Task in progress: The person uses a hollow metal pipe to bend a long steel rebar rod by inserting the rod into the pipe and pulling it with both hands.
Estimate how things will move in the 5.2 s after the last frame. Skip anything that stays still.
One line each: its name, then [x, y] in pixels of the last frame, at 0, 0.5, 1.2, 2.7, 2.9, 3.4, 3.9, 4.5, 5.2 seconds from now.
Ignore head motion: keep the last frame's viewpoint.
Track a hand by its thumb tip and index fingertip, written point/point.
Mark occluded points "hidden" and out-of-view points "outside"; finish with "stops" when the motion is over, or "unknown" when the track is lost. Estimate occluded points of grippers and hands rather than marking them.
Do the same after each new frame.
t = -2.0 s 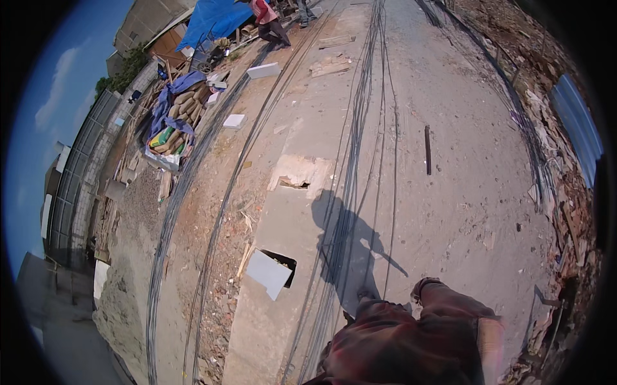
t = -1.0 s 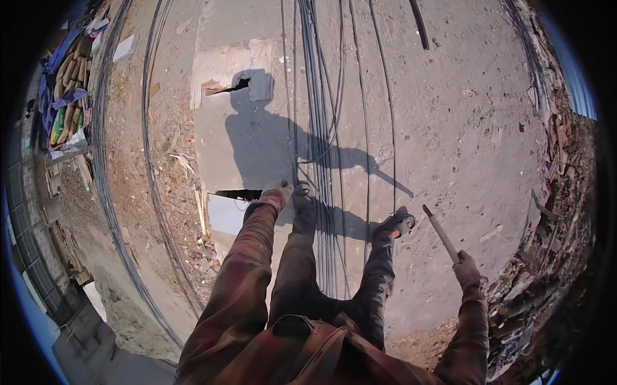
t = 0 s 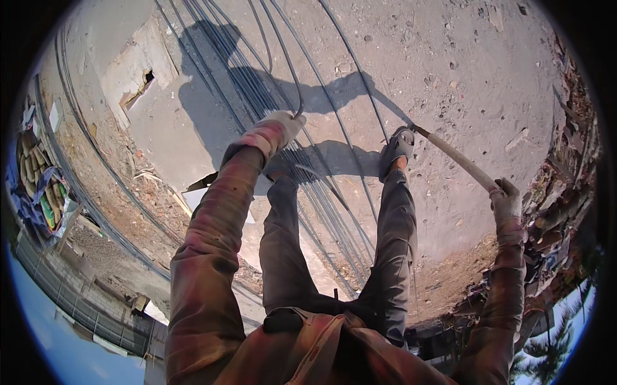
metal pipe with hooked bending tip: [460, 160] [478, 161] [471, 170] [448, 175] [438, 179] [478, 177] [492, 146] [494, 127] [473, 164]
long bent steel rebar rod: [299, 113] [392, 78] [391, 78] [386, 84] [384, 83] [394, 81] [403, 84] [408, 84] [405, 79]
left hand: [305, 118]/[294, 126] [393, 85]/[391, 87] [396, 89]/[391, 90] [391, 87]/[386, 98] [391, 88]/[383, 98] [396, 102]/[391, 101] [404, 107]/[401, 107] [404, 107]/[402, 106] [406, 111]/[398, 114]
right hand: [494, 187]/[495, 184] [504, 181]/[503, 178] [495, 208]/[495, 205] [456, 221]/[454, 208] [439, 233]/[440, 219] [508, 248]/[489, 235] [540, 212]/[526, 215] [563, 190]/[531, 177] [501, 253]/[487, 228]

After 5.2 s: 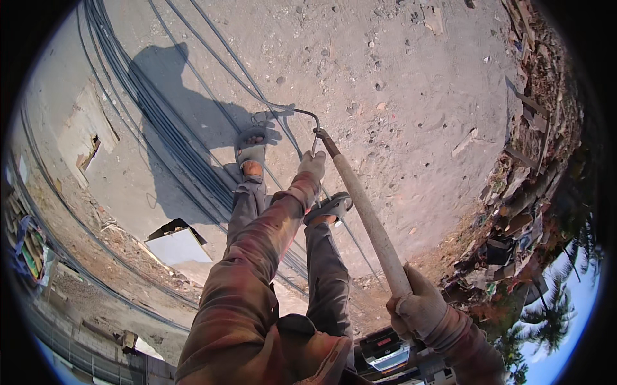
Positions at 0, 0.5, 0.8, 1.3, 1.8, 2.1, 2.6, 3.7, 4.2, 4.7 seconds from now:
metal pipe with hooked bending tip: [370, 219] [358, 219] [350, 227] [353, 205] [355, 213] [371, 216] [326, 217] [321, 193] [329, 218] [309, 224]
long bent steel rebar rod: [316, 118] [326, 127] [324, 131] [350, 148] [354, 152] [385, 140] [350, 143] [348, 138] [351, 139] [325, 129]
left hand: [319, 154]/[313, 156] [376, 228]/[366, 220] [366, 229]/[356, 221] [363, 203]/[359, 212] [364, 233]/[366, 240] [347, 245]/[344, 247] [319, 268]/[312, 255] [306, 279]/[306, 269] [331, 297]/[310, 275] [319, 303]/[292, 289]
right hand: [396, 309]/[392, 278] [376, 300]/[375, 276] [366, 301]/[365, 280] [353, 260]/[350, 264] [325, 236]/[323, 244] [305, 248]/[306, 237] [286, 239]/[280, 233] [292, 216]/[294, 207] [305, 248]/[305, 240] [294, 273]/[295, 259]

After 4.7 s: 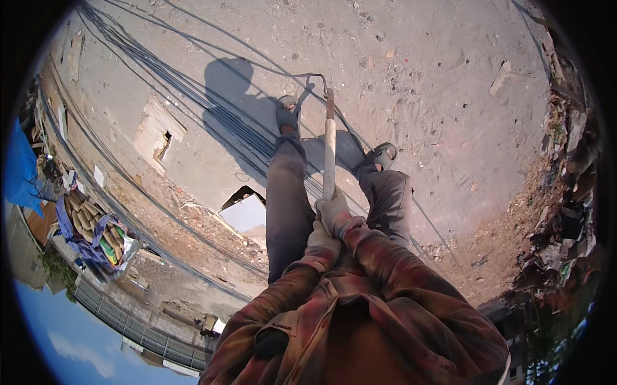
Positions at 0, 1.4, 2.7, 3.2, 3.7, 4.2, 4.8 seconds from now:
metal pipe with hooked bending tip: [330, 157] [324, 125] [321, 114] [333, 126] [341, 140] [314, 110] [339, 134]
long bent steel rebar rod: [323, 77] [323, 73] [324, 68] [328, 70] stops
left hand: [344, 232]/[322, 220] [329, 188]/[325, 177] [317, 170]/[310, 160] [332, 187]/[326, 179] [337, 209]/[327, 198] [296, 167]/[295, 166] [346, 195]/[336, 185]
right hand: [319, 201]/[323, 191] [309, 149]/[311, 155] [302, 152]/[302, 148] [318, 161]/[320, 162] [325, 180]/[326, 179] [281, 134]/[289, 133] [324, 172]/[332, 168]

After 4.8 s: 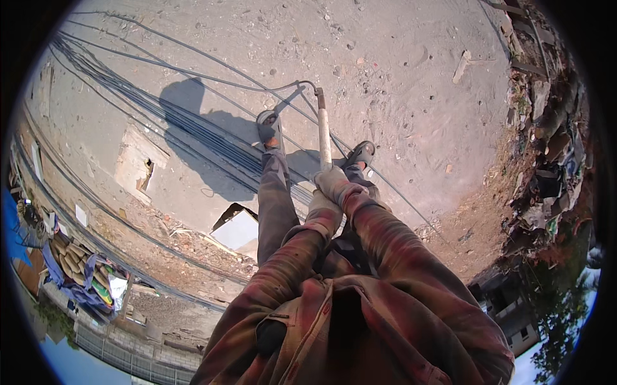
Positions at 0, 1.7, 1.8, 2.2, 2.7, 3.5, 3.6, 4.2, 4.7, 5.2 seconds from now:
metal pipe with hooked bending tip: [325, 142] [338, 152] [338, 151] [315, 130] [331, 137] [335, 145] [339, 145] [338, 145] [340, 161] [331, 127]
long bent steel rebar rod: [311, 83] [304, 85] [306, 84] [320, 85] [306, 84] [300, 82] [304, 80] [295, 84] [307, 101] [294, 85]
left hand: [342, 197]/[330, 189] [365, 183]/[355, 183] [364, 180]/[353, 180] [327, 156]/[322, 164] [351, 167]/[347, 167] [354, 177]/[340, 171] [359, 178]/[346, 174] [366, 176]/[354, 172] [358, 184]/[350, 181] [362, 167]/[359, 153]
right hand: [317, 179]/[322, 174] [352, 206]/[357, 190] [353, 205]/[356, 187] [293, 176]/[302, 164] [335, 185]/[340, 181] [347, 206]/[353, 192] [352, 204]/[357, 195] [368, 207]/[366, 192] [344, 200]/[343, 202] [350, 163]/[348, 171]

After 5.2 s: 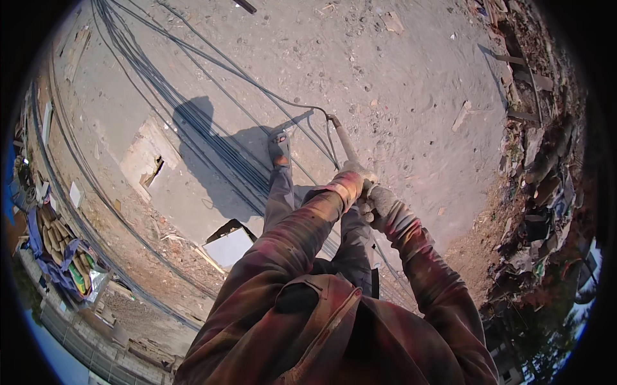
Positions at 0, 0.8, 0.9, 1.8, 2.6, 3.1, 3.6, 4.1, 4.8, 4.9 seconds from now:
metal pipe with hooked bending tip: [349, 152] [348, 134] [346, 129] [331, 128] [329, 144] [346, 169] [319, 147] [312, 163] [320, 173] [324, 175]
long bent steel rebar rod: [324, 111] [315, 105] [310, 104] [303, 103] [306, 105] [312, 111] [336, 108] [325, 110] stops
left hand: [370, 191]/[368, 179] [378, 166]/[375, 164] [384, 157]/[381, 158] [355, 168]/[357, 163] [348, 183]/[350, 178] [363, 188]/[349, 182] [315, 170]/[312, 167] [311, 192]/[303, 177] [319, 201]/[312, 190] [326, 205]/[320, 193]
right hand: [362, 184]/[360, 190] [369, 152]/[367, 158] [371, 147]/[372, 151] [351, 158]/[347, 165] [333, 172]/[331, 180] [367, 214]/[364, 211] [288, 169]/[290, 170] [288, 199]/[291, 193] [307, 223]/[308, 215] [313, 231]/[314, 222]

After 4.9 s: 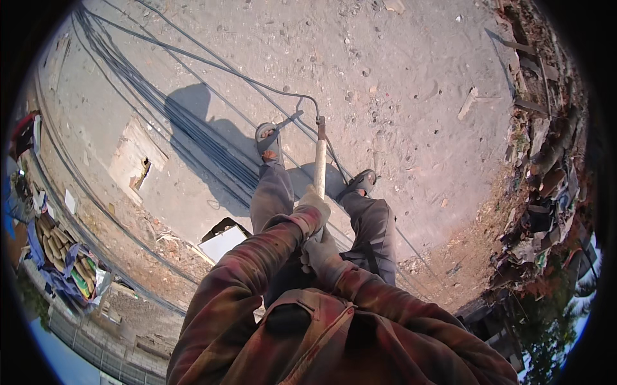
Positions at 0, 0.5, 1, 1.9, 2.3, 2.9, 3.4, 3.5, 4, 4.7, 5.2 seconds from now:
metal pipe with hooked bending tip: [319, 176] [336, 192] [312, 170] [346, 136] [311, 145] [298, 146] [299, 149] [297, 150] [310, 159] [329, 164] [323, 173]
long bent steel rebar rod: [315, 101] [305, 105] [327, 104] [327, 90] [338, 94] [330, 90] [337, 94] [334, 94] [334, 92] [340, 92] [331, 92]
left hand: [322, 207]/[315, 193] [357, 219]/[340, 207] [315, 197]/[310, 186] [364, 154]/[362, 161] [271, 170]/[281, 174] [252, 178]/[258, 178] [274, 216]/[248, 179] [274, 213]/[257, 186] [303, 219]/[284, 199] [334, 229]/[311, 211] [332, 234]/[309, 223]
right hand: [307, 242]/[309, 231] [362, 255]/[359, 240] [284, 213]/[290, 203] [345, 163]/[342, 166] [275, 170]/[286, 172] [261, 179]/[273, 173] [264, 177]/[264, 174] [262, 175]/[260, 177] [284, 193]/[282, 197] [313, 215]/[318, 210] [315, 225]/[316, 221]

